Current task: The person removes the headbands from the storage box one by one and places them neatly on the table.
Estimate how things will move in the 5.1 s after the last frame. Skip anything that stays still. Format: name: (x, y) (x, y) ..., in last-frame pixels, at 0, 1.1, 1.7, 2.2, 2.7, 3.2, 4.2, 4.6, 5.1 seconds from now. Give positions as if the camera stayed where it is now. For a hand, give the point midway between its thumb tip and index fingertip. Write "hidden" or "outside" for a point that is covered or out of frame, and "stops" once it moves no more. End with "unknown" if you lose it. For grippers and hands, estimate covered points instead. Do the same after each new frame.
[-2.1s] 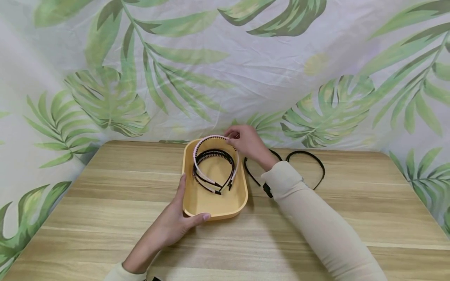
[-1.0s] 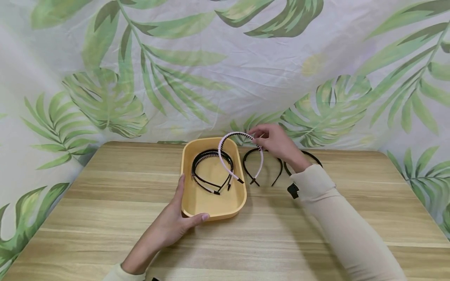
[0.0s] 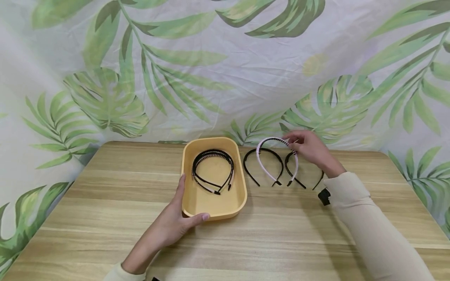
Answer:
pink headband with black teeth: (277, 160) (326, 167) (340, 169) (345, 171) (348, 173) stops
right hand: (276, 142) (322, 150) (337, 153) (342, 155) (345, 157) stops

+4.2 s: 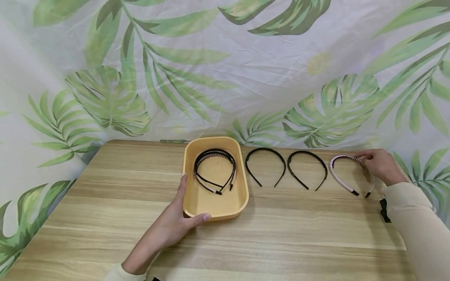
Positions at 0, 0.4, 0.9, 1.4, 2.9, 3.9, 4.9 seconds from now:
right hand: (349, 158) (349, 158) (351, 159) (347, 154) (310, 151) (266, 149) (220, 152)

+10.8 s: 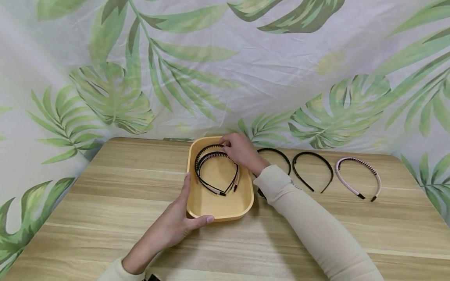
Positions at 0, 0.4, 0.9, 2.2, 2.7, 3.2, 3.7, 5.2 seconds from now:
black toothed headband: (217, 167) (216, 167) (216, 166) (233, 166) (250, 170) (268, 176) (279, 185) (273, 211)
right hand: (212, 146) (213, 146) (216, 147) (235, 146) (253, 151) (270, 158) (281, 166) (274, 190)

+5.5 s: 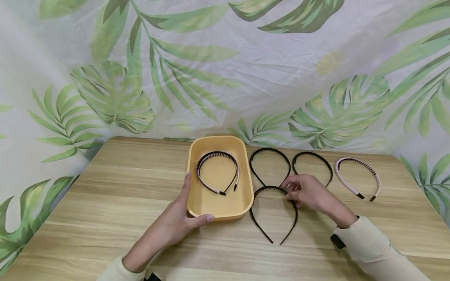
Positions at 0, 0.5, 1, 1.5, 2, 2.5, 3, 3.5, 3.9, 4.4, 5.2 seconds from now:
right hand: (274, 192) (274, 194) (273, 194) (273, 195) (275, 191) (272, 186) (261, 177) (246, 167) (232, 160) (221, 154) (212, 151)

